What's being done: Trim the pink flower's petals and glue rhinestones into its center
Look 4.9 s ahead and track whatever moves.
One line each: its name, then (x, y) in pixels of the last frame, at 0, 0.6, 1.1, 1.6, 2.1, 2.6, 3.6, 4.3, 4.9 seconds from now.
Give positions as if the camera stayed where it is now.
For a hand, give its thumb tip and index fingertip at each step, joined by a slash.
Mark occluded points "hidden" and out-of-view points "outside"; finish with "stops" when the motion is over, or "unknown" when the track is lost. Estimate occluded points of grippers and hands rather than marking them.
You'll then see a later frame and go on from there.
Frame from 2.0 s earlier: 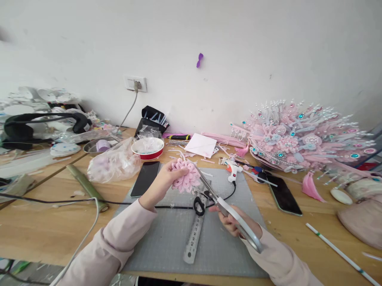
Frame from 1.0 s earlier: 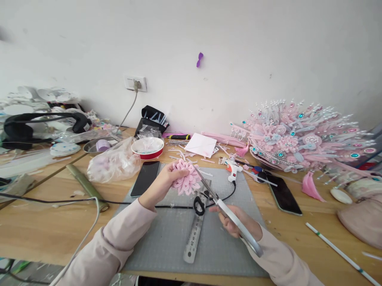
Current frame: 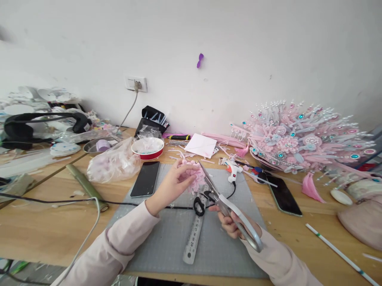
pink flower: (195, 179) (206, 203) (211, 207) (211, 208) (195, 178) (185, 169) (187, 178) (184, 180) (184, 181)
large silver scissors: (227, 204) (242, 192) (241, 192) (240, 192) (234, 195) (231, 199) (224, 205) stops
left hand: (195, 175)/(199, 169) (210, 198)/(206, 189) (209, 205)/(222, 201) (206, 205)/(219, 210) (190, 174)/(195, 179) (180, 166)/(186, 170) (187, 171)/(188, 178) (187, 173)/(186, 179) (188, 175)/(189, 180)
right hand: (229, 221)/(212, 210) (226, 202)/(231, 202) (221, 204)/(229, 200) (219, 204)/(228, 199) (231, 206)/(220, 200) unknown

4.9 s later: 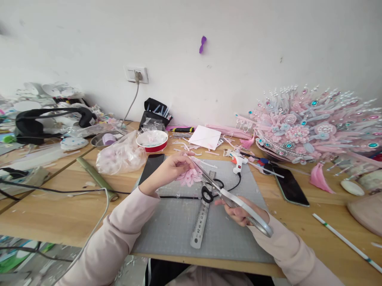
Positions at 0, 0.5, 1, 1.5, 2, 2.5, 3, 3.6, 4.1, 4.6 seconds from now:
pink flower: (190, 172) (189, 173) (189, 174) (189, 174) (189, 173) (188, 171) (183, 165) stops
left hand: (193, 166)/(194, 171) (192, 166)/(194, 172) (192, 167)/(195, 174) (193, 168)/(194, 174) (192, 168)/(194, 173) (192, 166)/(193, 171) (186, 159)/(187, 164) stops
right hand: (229, 211)/(221, 210) (231, 209)/(219, 209) (232, 212)/(218, 210) (230, 217)/(216, 207) (229, 220)/(216, 207) (229, 218)/(216, 206) (230, 219)/(217, 205) (227, 210)/(215, 203) (227, 213)/(216, 204) (240, 216)/(219, 202)

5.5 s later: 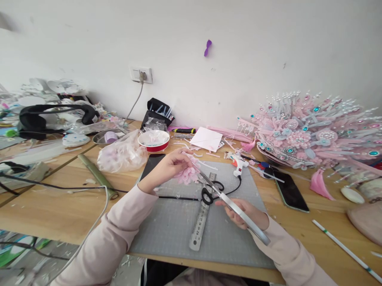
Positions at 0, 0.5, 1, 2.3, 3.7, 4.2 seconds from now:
right hand: (227, 220)/(213, 206) (226, 217)/(214, 206) (229, 220)/(214, 207) (230, 211)/(216, 205) (229, 208)/(215, 208) (227, 215)/(217, 208)

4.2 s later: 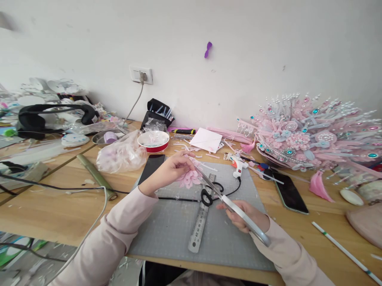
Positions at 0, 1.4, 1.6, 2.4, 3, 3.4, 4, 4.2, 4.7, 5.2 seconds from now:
pink flower: (190, 174) (189, 174) (189, 174) (189, 175) (181, 162) (189, 163) (185, 159) stops
large silver scissors: (228, 202) (228, 201) (228, 202) (227, 204) (229, 200) (232, 196) (225, 196) stops
left hand: (191, 168)/(195, 174) (190, 168)/(194, 174) (190, 168)/(194, 174) (191, 167)/(194, 173) (183, 156)/(185, 160) (188, 157)/(192, 158) (184, 156)/(190, 161) stops
right hand: (227, 217)/(216, 210) (230, 219)/(216, 211) (227, 217)/(215, 212) (225, 222)/(216, 210) (228, 219)/(215, 206) (236, 209)/(215, 202) (223, 211)/(229, 206) (227, 208)/(233, 205) (228, 205)/(226, 196) (228, 204)/(234, 205)

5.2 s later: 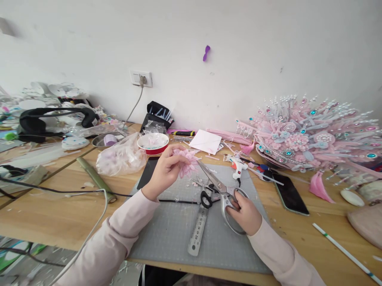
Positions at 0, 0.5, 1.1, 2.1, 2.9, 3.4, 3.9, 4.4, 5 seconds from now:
pink flower: (186, 162) (184, 161) (200, 174) (195, 174) stops
large silver scissors: (226, 195) (228, 193) (234, 196) (233, 198) stops
left hand: (182, 160)/(190, 166) (184, 159)/(189, 161) (201, 169)/(198, 161) (197, 169)/(195, 162) stops
right hand: (228, 206)/(234, 207) (226, 203)/(228, 200) (235, 206)/(219, 201) (237, 218)/(215, 203) (225, 207)/(214, 203) (227, 213)/(214, 204) (234, 214)/(216, 207) (228, 211)/(216, 204) (231, 214)/(216, 206)

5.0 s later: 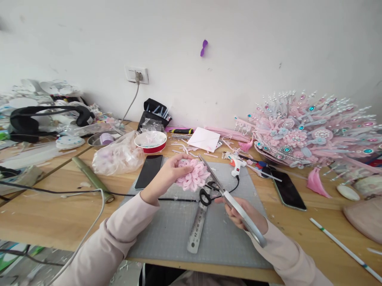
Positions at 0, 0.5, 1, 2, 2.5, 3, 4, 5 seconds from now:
right hand: (230, 211)/(215, 204) (224, 206)/(214, 203) (228, 209)/(214, 202) (231, 207)/(215, 203) (231, 211)/(215, 206) (246, 217)/(217, 201) (232, 213)/(219, 204) (228, 213)/(217, 206)

